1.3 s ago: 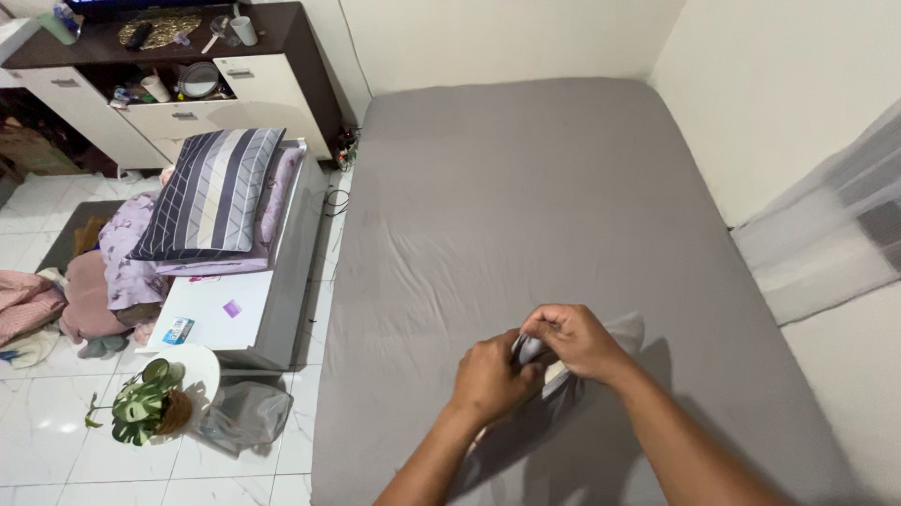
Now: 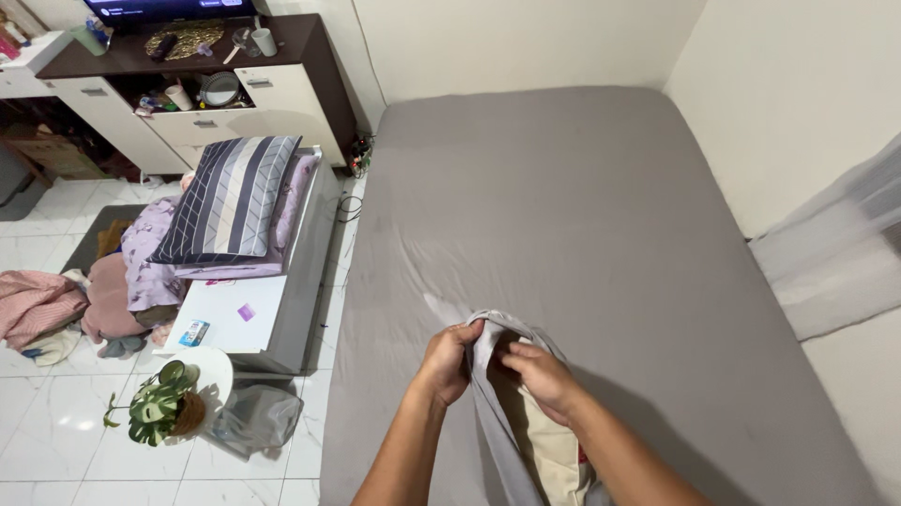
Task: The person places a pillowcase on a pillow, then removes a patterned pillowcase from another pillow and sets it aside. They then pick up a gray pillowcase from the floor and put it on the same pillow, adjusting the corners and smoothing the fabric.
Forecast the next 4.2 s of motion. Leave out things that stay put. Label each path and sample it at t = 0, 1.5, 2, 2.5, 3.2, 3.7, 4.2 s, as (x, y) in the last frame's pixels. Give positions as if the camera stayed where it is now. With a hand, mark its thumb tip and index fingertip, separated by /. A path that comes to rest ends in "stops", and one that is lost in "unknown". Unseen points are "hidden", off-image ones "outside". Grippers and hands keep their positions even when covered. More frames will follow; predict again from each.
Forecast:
pillow in gray pillowcase: (528, 415) (543, 425) (519, 428) (508, 404) (490, 373) (490, 364) (485, 356)
left hand: (479, 319)/(492, 326) (515, 347)/(502, 361) (515, 400)/(511, 339) (497, 313)/(496, 285) (467, 268)/(455, 255) (440, 262)/(435, 251) (425, 249)/(420, 240)
right hand: (507, 356)/(504, 346) (555, 367)/(545, 363) (540, 368)/(526, 349) (530, 295)/(522, 282) (506, 403)/(515, 373) (528, 340)/(510, 341) (555, 461)/(545, 464)

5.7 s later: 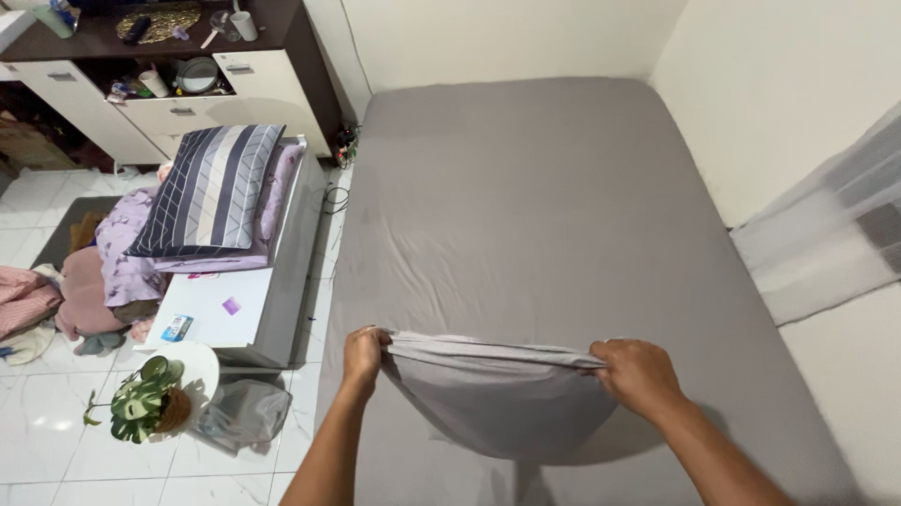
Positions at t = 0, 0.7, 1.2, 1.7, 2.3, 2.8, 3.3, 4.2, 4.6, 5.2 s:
pillow in gray pillowcase: (500, 391) (521, 365) (538, 328) (535, 375) (585, 424) (696, 452) (723, 425) stops
left hand: (378, 338)/(386, 344) (530, 370)/(526, 339) (422, 286)/(422, 298) (385, 379)/(373, 363) (417, 399)/(424, 402) (527, 425)/(533, 430) (643, 438)/(629, 425) (591, 440)/(581, 429) (430, 495)/(422, 482) outside/(268, 497)
right hand: (596, 371)/(598, 369) (599, 341)/(580, 324) (706, 379)/(706, 389) (716, 383)/(713, 383) (749, 444)/(756, 455) (883, 453)/outside (846, 497)/(855, 496) (667, 460)/(660, 431) (554, 457)/(546, 425) (384, 450)/(368, 412)

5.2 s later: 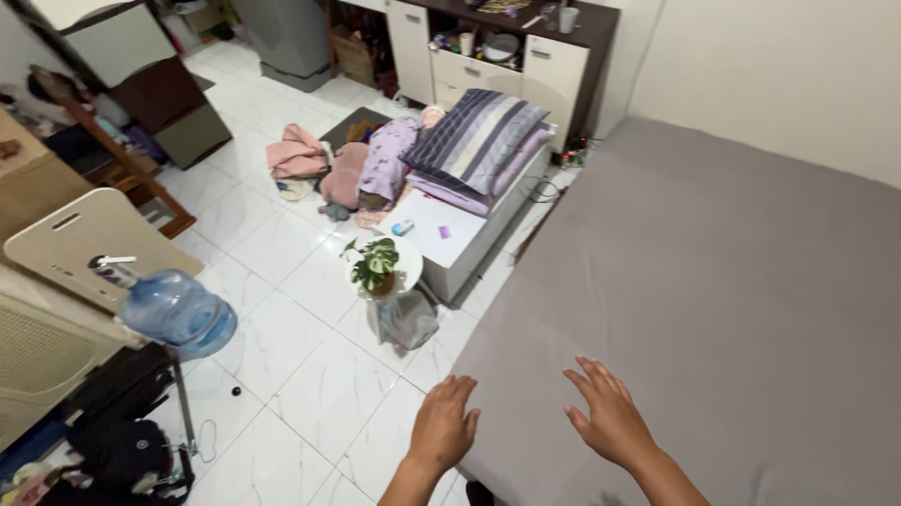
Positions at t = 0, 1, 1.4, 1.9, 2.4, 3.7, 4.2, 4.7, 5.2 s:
navy striped patterned pillowcase: (476, 141) (476, 141) (476, 141) (476, 141) (476, 141) (479, 114) (477, 119) (463, 136) (481, 163)
left hand: (473, 411)/(471, 380) (414, 223)/(419, 202) (409, 197)/(416, 179) (433, 168)/(437, 156) (444, 183)/(444, 175) (436, 157)/(433, 152) (455, 120)/(462, 150) (445, 98)/(459, 104) (452, 135)/(458, 135)
right hand: (569, 409)/(566, 371) (440, 233)/(446, 202) (434, 204)/(444, 178) (466, 180)/(475, 162) (489, 208)/(502, 202) (480, 116)/(486, 114) (463, 116)/(456, 105) (462, 169)/(453, 145) (502, 206)/(516, 185)

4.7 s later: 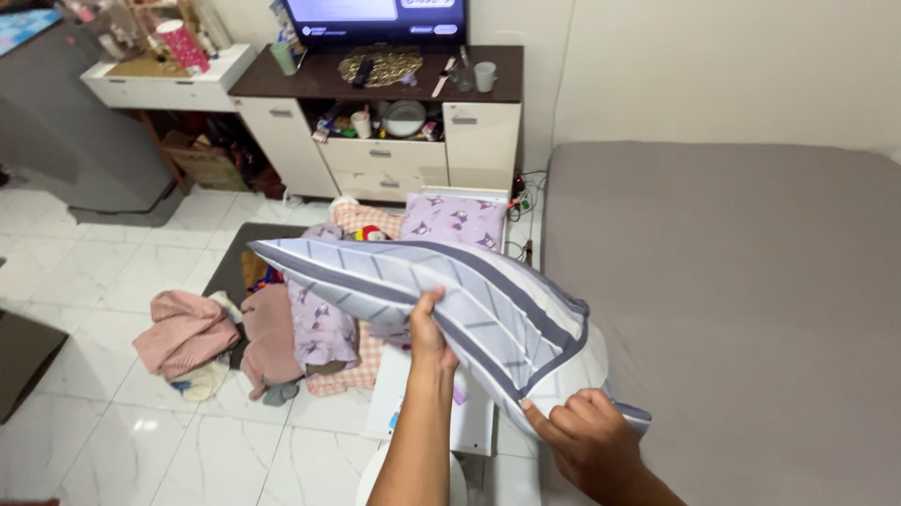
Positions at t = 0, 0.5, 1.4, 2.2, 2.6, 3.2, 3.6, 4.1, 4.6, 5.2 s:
navy striped patterned pillowcase: (472, 316) (485, 316) (542, 399) outside outside outside outside outside outside outside
left hand: (437, 289)/(450, 279) (456, 321)/(461, 315) (496, 368)/(507, 367) outside outside outside outside outside outside outside
right hand: (553, 432)/(526, 405) (638, 467)/(631, 415) outside outside outside outside outside outside outside outside

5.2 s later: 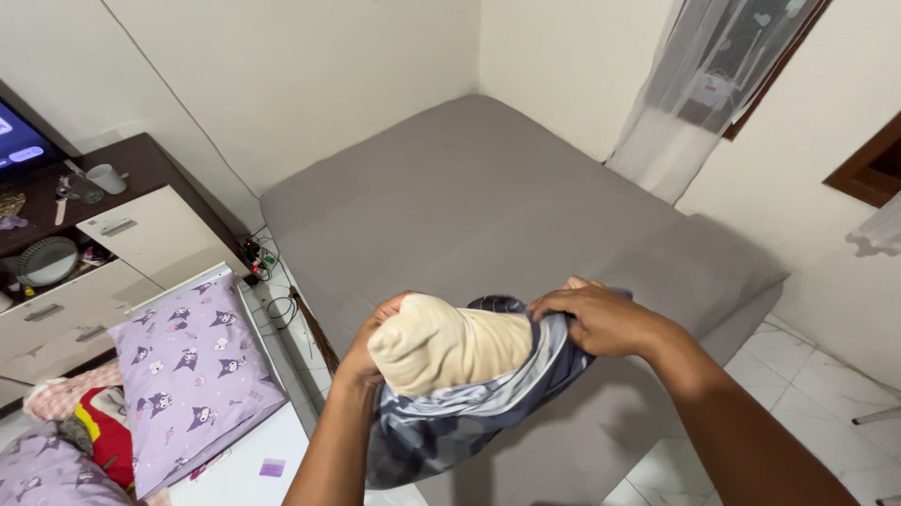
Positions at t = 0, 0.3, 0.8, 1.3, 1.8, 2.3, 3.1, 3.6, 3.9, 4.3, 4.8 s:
navy striped patterned pillowcase: (486, 401) (496, 420) (471, 402) (497, 388) (499, 386) (485, 393) (408, 316) (359, 299) (351, 321) (391, 336) (369, 319)
cream pillow: (450, 349) (426, 362) (398, 373) (409, 360) (398, 358) (384, 382) (345, 267) (335, 248) (355, 265) (409, 274) (433, 276)
left hand: (415, 320)/(424, 309) (396, 317)/(407, 304) (351, 358)/(358, 338) (453, 364)/(450, 342) (483, 340)/(503, 325) (458, 333)/(470, 319) (337, 237)/(347, 229) (325, 216)/(340, 210) (373, 226)/(389, 218) (320, 273)/(285, 200) (396, 255)/(395, 245)
right hand: (588, 331)/(542, 324) (550, 398)/(518, 366) (509, 362)/(506, 350) (525, 353)/(517, 337) (524, 322)/(521, 312) (498, 334)/(500, 316) (478, 293)/(469, 277) (438, 259)/(477, 188) (397, 275)/(393, 200) (455, 266)/(469, 260) (458, 287)/(473, 211)

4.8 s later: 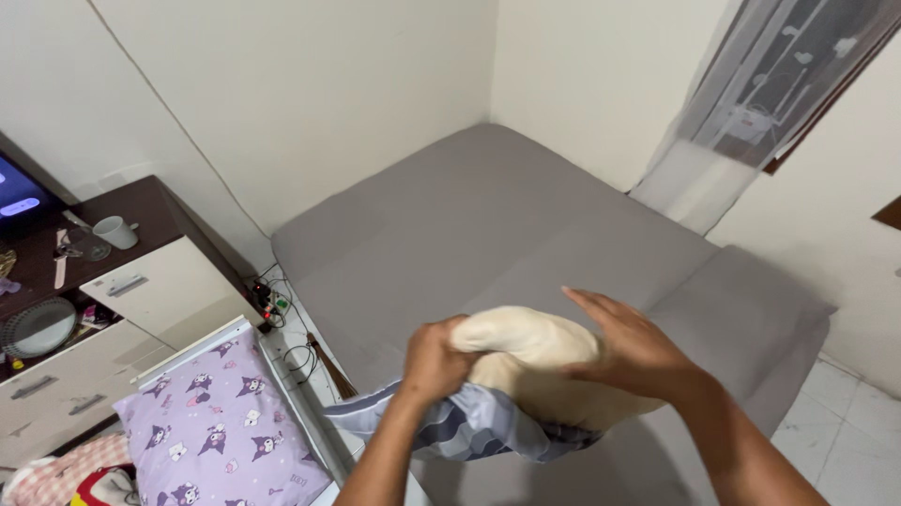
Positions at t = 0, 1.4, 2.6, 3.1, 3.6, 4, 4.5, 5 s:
navy striped patterned pillowcase: (465, 424) (509, 433) (485, 414) (506, 419) (502, 429) (477, 436) (514, 433) (502, 434)
cream pillow: (535, 368) (564, 361) (442, 338) (401, 375) (385, 357) (388, 344) (426, 334) (474, 313)
left hand: (488, 344)/(484, 329) (489, 363)/(474, 292) (336, 323)/(326, 308) (465, 347)/(447, 304) (437, 301)/(428, 284) (415, 277)/(408, 259) (499, 282)/(492, 258) (348, 354)/(322, 334)
right hand: (567, 382)/(570, 287) (542, 313)/(543, 297) (564, 316)/(563, 302) (455, 315)/(452, 294) (491, 361)/(494, 321) (520, 410)/(519, 383) (500, 331)/(504, 298) (590, 304)/(598, 266)

